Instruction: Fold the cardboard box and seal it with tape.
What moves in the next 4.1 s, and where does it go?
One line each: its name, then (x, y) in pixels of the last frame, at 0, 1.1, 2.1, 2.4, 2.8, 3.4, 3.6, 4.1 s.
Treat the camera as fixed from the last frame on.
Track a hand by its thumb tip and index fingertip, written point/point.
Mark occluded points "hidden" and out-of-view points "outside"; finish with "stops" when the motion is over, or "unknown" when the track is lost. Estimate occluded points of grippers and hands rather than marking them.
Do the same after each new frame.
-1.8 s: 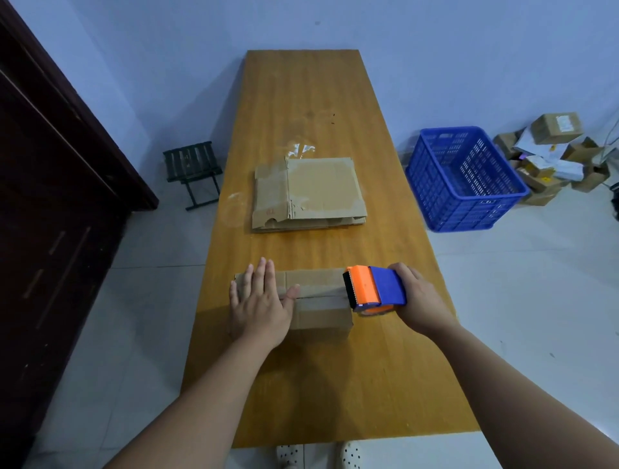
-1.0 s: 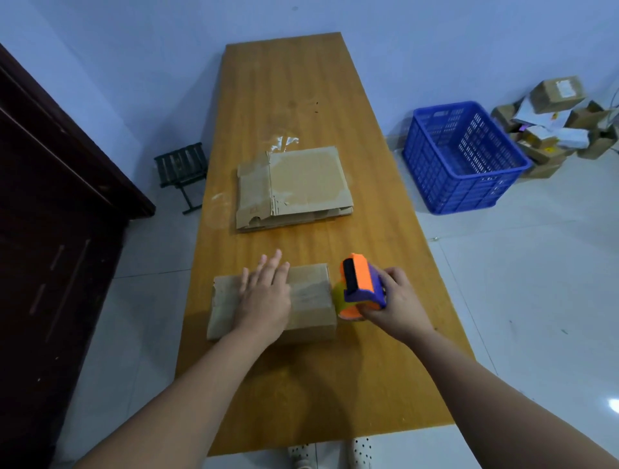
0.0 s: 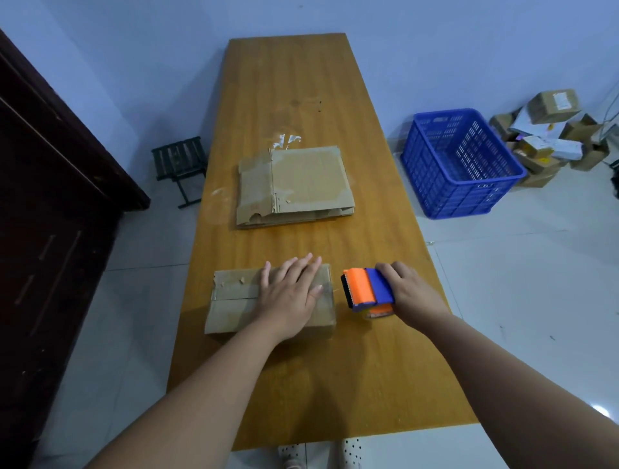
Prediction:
small folded cardboard box: (271, 302) (269, 301) (270, 301) (269, 301) (271, 302) (268, 314) (272, 305) (261, 319)
orange and blue tape dispenser: (369, 290) (374, 290) (375, 293) (387, 320) (372, 308) (376, 291) (357, 293) (313, 307)
left hand: (319, 281)/(318, 253) (320, 279)/(317, 252) (319, 278)/(318, 252) (318, 274)/(319, 254) (341, 286)/(312, 256) (325, 258)/(303, 258) (281, 270)/(287, 246) (240, 337)/(247, 281)
right hand: (377, 298)/(373, 265) (345, 273)/(363, 269) (344, 298)/(360, 289) (363, 305)/(379, 306) (351, 282)/(377, 281) (362, 278)/(382, 248) (344, 270)/(354, 252) (293, 274)/(300, 279)

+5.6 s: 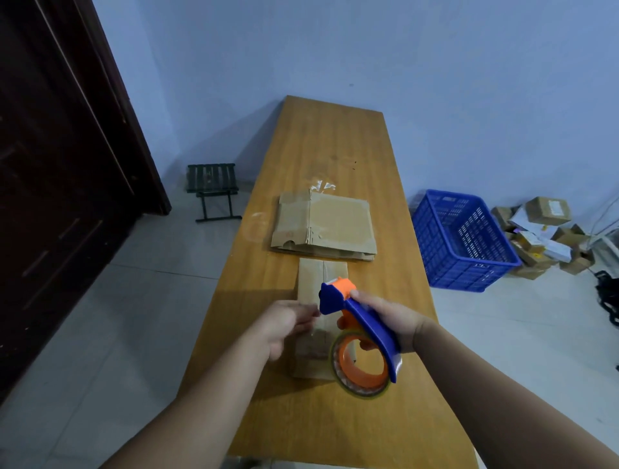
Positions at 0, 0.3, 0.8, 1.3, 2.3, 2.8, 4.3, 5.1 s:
orange and blue tape dispenser: (361, 333) (367, 320) (366, 317) (382, 323) (368, 332) (366, 339) (357, 338) (354, 337)
left hand: (317, 307)/(318, 313) (316, 309)/(318, 314) (315, 311)/(318, 314) (317, 310)/(321, 319) (291, 344)/(299, 347) (287, 345)/(295, 345) (289, 346)/(295, 348) (288, 373)/(293, 364)
right hand: (349, 296)/(339, 313) (355, 307)/(345, 302) (352, 336)/(371, 265) (375, 345)/(385, 307) (360, 352)/(362, 339) (361, 370)/(364, 331) (356, 370)/(359, 330) (356, 365)/(357, 331)

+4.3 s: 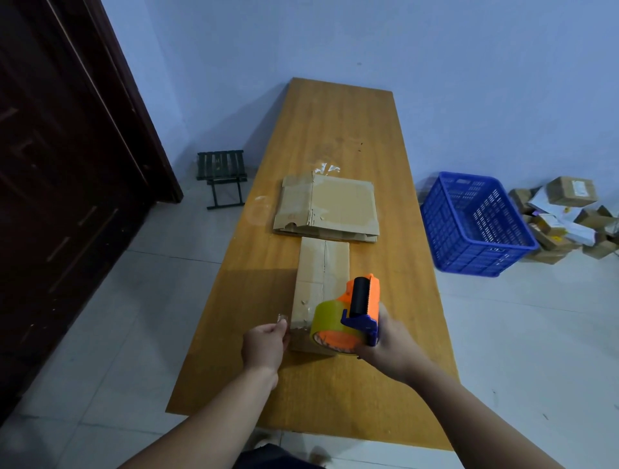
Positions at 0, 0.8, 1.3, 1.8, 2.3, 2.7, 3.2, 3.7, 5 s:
orange and blue tape dispenser: (349, 314) (348, 314) (347, 313) (346, 315) (346, 314) (340, 317) (334, 326) (353, 319) (377, 320)
left hand: (285, 322)/(291, 325) (285, 348)/(290, 340) (301, 354)/(281, 315) (306, 333)/(285, 300) (302, 342)/(283, 291) (324, 346)/(298, 284) (318, 336)/(302, 288) (308, 344)/(298, 287) (342, 350)/(334, 296)
right hand: (346, 344)/(352, 306) (348, 340)/(350, 308) (346, 340)/(351, 308) (345, 342)/(350, 310) (345, 343)/(351, 311) (330, 340)/(343, 301) (339, 337)/(340, 302) (364, 330)/(361, 297) (377, 331)/(380, 301)

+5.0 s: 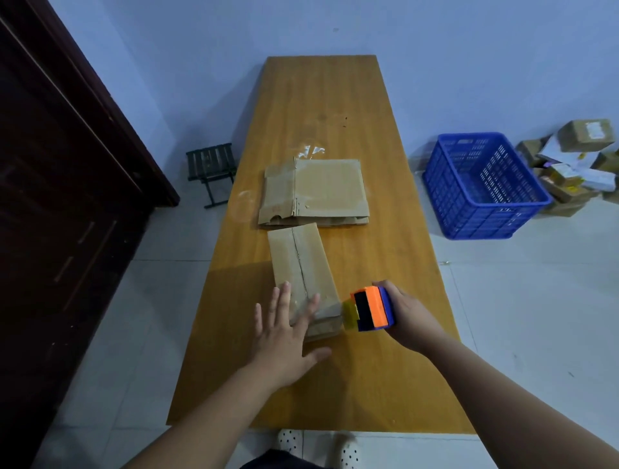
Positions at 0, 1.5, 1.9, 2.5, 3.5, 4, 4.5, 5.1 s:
small folded cardboard box: (304, 279) (288, 277) stops
orange and blue tape dispenser: (369, 308) (372, 304) (359, 313) (357, 307) (368, 314) (390, 321) (375, 309) (375, 302)
left hand: (332, 346)/(318, 292) (320, 280)/(307, 247) stops
right hand: (370, 321)/(370, 288) (375, 316)/(375, 294) (376, 317)/(368, 290) (339, 302)/(355, 287) (335, 320)/(334, 304) (361, 309)/(369, 283) (349, 301)/(348, 274) (338, 299)/(347, 280)

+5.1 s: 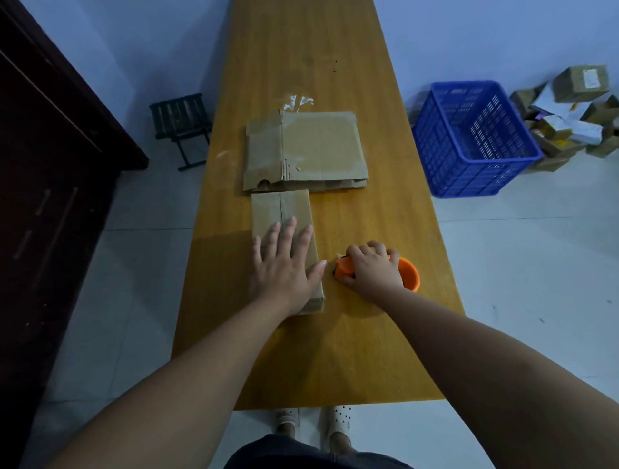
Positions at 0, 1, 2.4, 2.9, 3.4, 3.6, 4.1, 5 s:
small folded cardboard box: (285, 251) (286, 252) (286, 252) (287, 251) (306, 247) (307, 249) (287, 256) (287, 257)
left hand: (324, 258)/(308, 220) (323, 258)/(307, 221) (323, 259)/(307, 222) (336, 253)/(339, 214) (358, 226)/(356, 213) (337, 233)/(331, 211) (309, 250)/(300, 228) (310, 252)/(301, 230)
right hand: (338, 272)/(347, 251) (345, 245)/(354, 222) (392, 250)/(391, 249) (389, 254)/(386, 244) (386, 255)/(390, 245) (385, 257)/(388, 246) (398, 257)/(395, 246) (391, 272)/(396, 256)

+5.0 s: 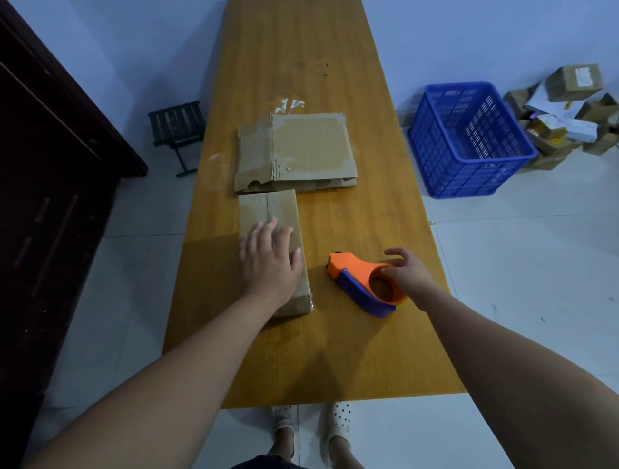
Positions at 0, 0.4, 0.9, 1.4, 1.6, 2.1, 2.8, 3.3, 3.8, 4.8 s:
left hand: (296, 248)/(288, 227) (296, 248)/(287, 226) (275, 251)/(290, 231) (238, 297)/(251, 268) (242, 295)/(252, 262) (249, 318)/(249, 280) (254, 319)/(250, 282) (261, 307)/(268, 278) (279, 306)/(276, 269) (267, 299)/(277, 264)
right hand: (380, 268)/(385, 253) (387, 275)/(391, 252) (315, 288)/(295, 271) (308, 291)/(286, 266) (306, 292)/(286, 265) (301, 299)/(288, 268) (301, 305)/(295, 275) (294, 300)/(292, 270) (300, 307)/(296, 275) (298, 305)/(288, 270)

